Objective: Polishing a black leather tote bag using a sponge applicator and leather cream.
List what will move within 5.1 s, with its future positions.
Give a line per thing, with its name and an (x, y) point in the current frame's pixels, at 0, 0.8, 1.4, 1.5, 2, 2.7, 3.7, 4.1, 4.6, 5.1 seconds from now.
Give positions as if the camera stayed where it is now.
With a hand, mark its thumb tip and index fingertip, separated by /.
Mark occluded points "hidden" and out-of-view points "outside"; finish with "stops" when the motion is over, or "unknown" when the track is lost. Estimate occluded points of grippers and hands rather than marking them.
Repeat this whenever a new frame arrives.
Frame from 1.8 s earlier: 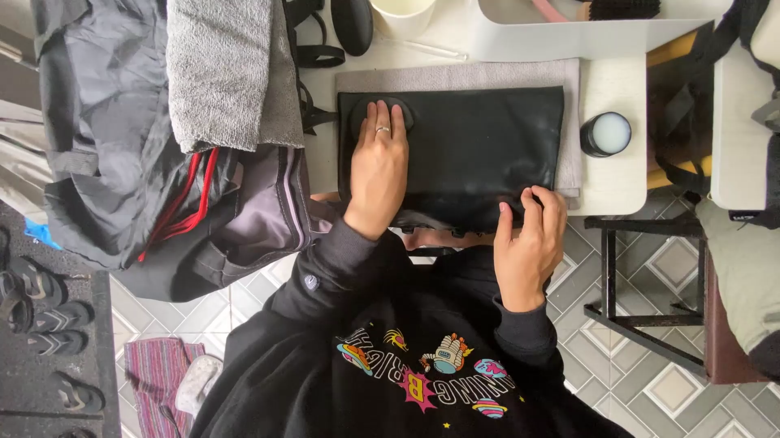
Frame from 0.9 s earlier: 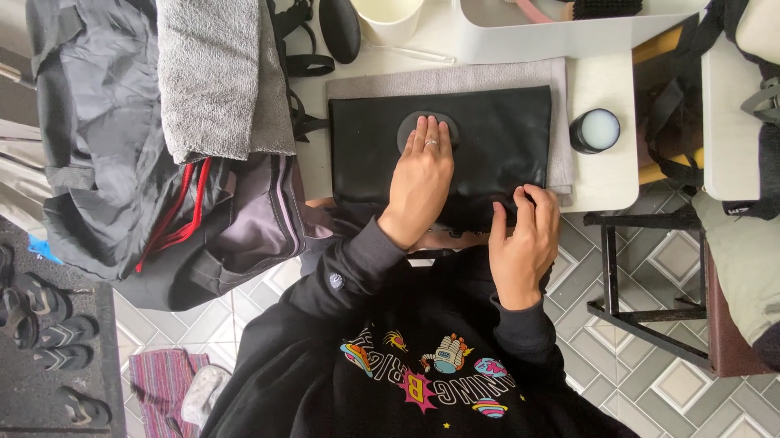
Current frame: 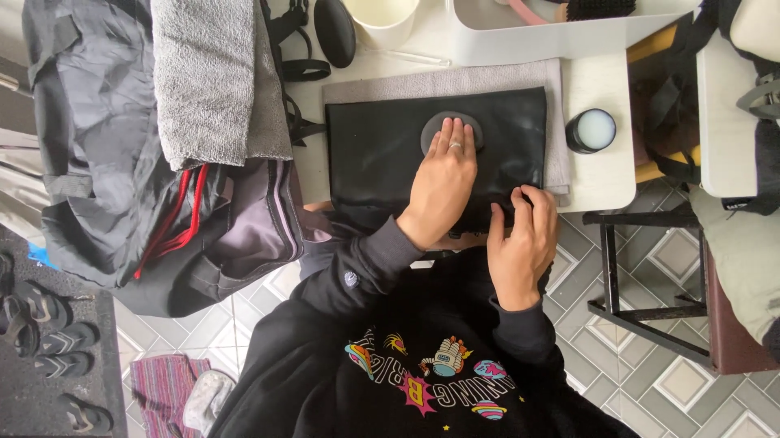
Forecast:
round dark grey sponge applicator: (451, 137) (478, 141) (484, 194) (489, 177) (499, 160) (452, 139) (424, 142) (404, 185) (394, 140) (364, 160)
left hand: (459, 154)/(467, 124) (489, 151)/(497, 122) (492, 210)/(507, 179) (497, 191)/(513, 161) (504, 172)/(520, 139) (461, 155)/(472, 126) (435, 158)/(441, 127) (416, 198)/(420, 168) (406, 153)/(409, 129) (378, 170)/(378, 143)

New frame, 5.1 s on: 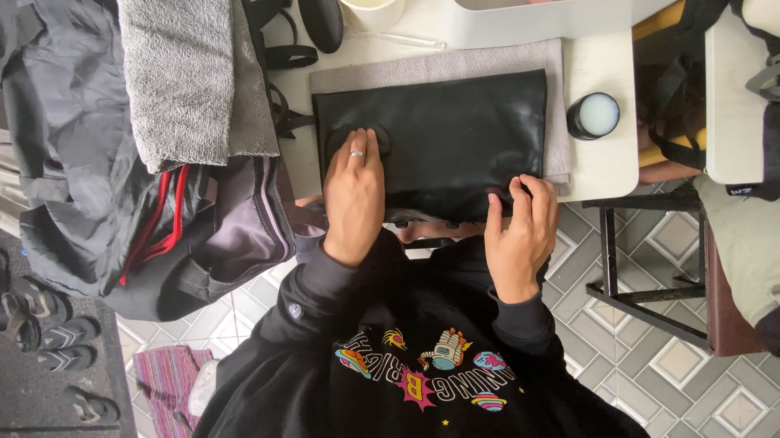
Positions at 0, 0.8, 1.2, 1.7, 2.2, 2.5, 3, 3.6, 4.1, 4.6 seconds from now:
round dark grey sponge applicator: (358, 147) (348, 181) (342, 114) (370, 178) (372, 133) (380, 138) (400, 149) (398, 160) (410, 129) (421, 175)
left hand: (373, 157)/(372, 129) (355, 192)/(357, 169) (347, 116)/(350, 102) (377, 186)/(377, 163) (382, 136)/(386, 114) (393, 145)/(394, 118) (420, 154)/(423, 127) (434, 174)/(430, 152) (436, 140)/(434, 117) (451, 193)/(436, 163)

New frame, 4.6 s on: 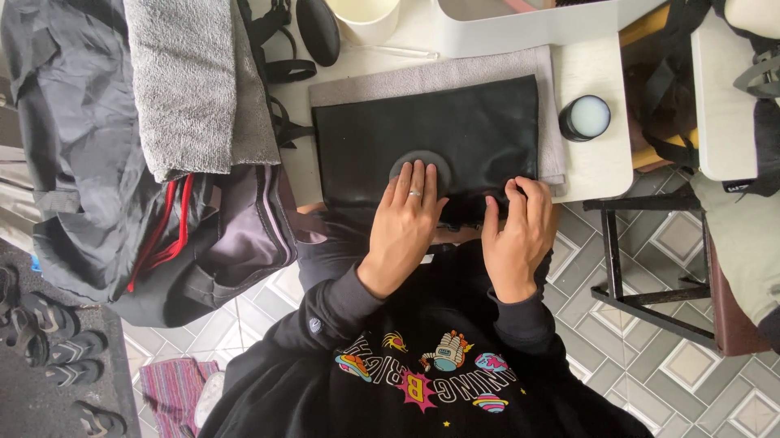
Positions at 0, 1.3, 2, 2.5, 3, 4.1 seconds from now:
round dark grey sponge applicator: (419, 176) (415, 139) (476, 136) (417, 120) (496, 120) (503, 213)
left hand: (449, 193)/(433, 164) (403, 205)/(368, 158) (408, 195)/(367, 155) (398, 194)/(364, 154) (398, 193)/(366, 153) (404, 197)/(372, 156)
right hand: (488, 193)/(506, 182) (392, 160)/(414, 127) (471, 138)/(473, 122) (419, 131)/(410, 111) (499, 127)/(496, 107) (503, 221)/(509, 199)

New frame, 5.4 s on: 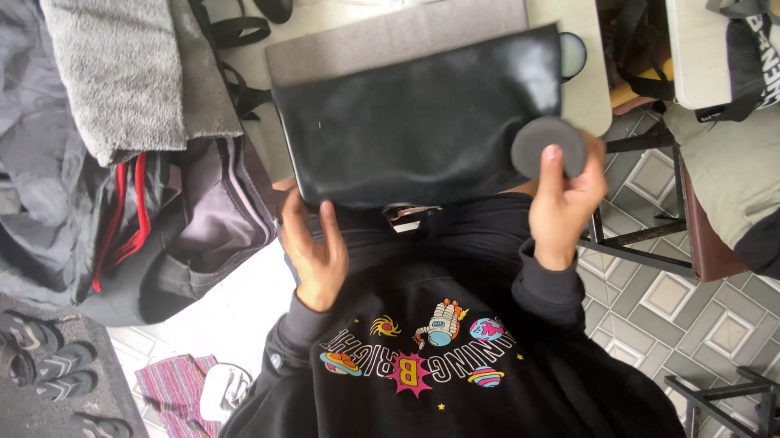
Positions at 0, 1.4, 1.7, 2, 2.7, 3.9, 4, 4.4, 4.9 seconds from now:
round dark grey sponge applicator: (548, 150) (385, 136) (466, 122) (415, 130) (333, 147) (383, 123) (400, 123) (526, 100) (512, 76)
black leather tote bag: (418, 124) (407, 95) (406, 100) (403, 101) (403, 105) (405, 71) (407, 71) (415, 80) (410, 81)
left hand: (327, 205)/(303, 185) (368, 165)/(317, 109) (375, 160)/(315, 109) (374, 161)/(312, 108) (370, 155)/(268, 101) (371, 152)/(289, 85) (378, 154)/(293, 86) (386, 153)/(308, 86) (383, 154)/(309, 92)
right hand: (553, 143)/(554, 129) (386, 153)/(367, 134) (467, 134)/(453, 114) (421, 147)/(400, 123) (331, 156)/(317, 142) (356, 154)/(362, 120) (354, 173)/(379, 119) (523, 119)/(518, 84) (506, 82)/(505, 58)

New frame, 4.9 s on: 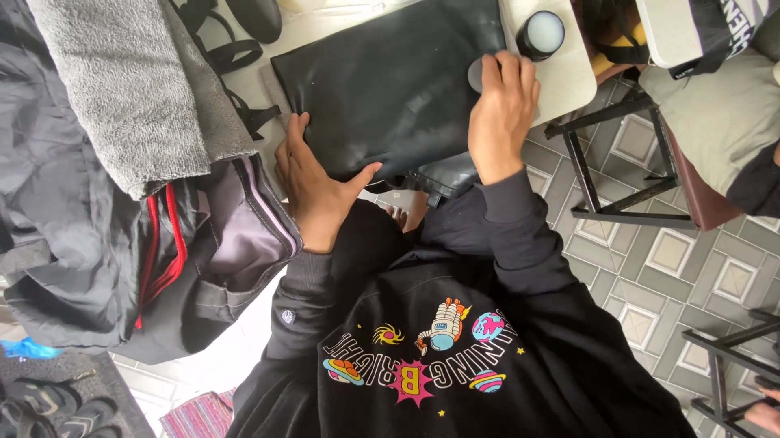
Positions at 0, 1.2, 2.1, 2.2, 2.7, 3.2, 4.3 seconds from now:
round dark grey sponge applicator: (492, 75) (436, 55) (345, 62) (314, 79) (367, 62) (364, 129) (309, 106)
left hand: (378, 166)/(299, 117) (375, 171)/(302, 116) (369, 171)/(288, 123) (370, 172)/(275, 123) (365, 172)/(272, 122) (365, 173)/(269, 123) (357, 158)/(254, 128)
right hand: (488, 82)/(483, 60) (439, 66)/(424, 39) (355, 77)/(329, 51) (316, 96)/(291, 73) (370, 76)/(350, 48) (374, 148)/(344, 127) (314, 136)/(290, 111)

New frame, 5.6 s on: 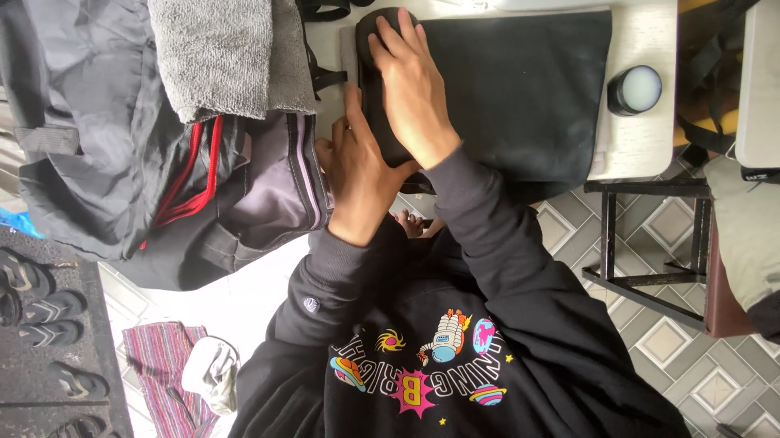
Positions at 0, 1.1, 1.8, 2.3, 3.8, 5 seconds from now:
round dark grey sponge applicator: (386, 38) (408, 52) (431, 57) (442, 119) (478, 61) (521, 131)
left hand: (419, 168)/(353, 85) (419, 166)/(359, 91) (420, 173)/(372, 97) (420, 175)/(360, 91) (426, 174)/(378, 106) (426, 169)/(374, 105)
right hand: (373, 58)/(371, 30) (400, 79)/(398, 55) (418, 79)/(418, 54) (420, 142)/(426, 122) (464, 84)/(465, 62) (492, 155)/(510, 130)

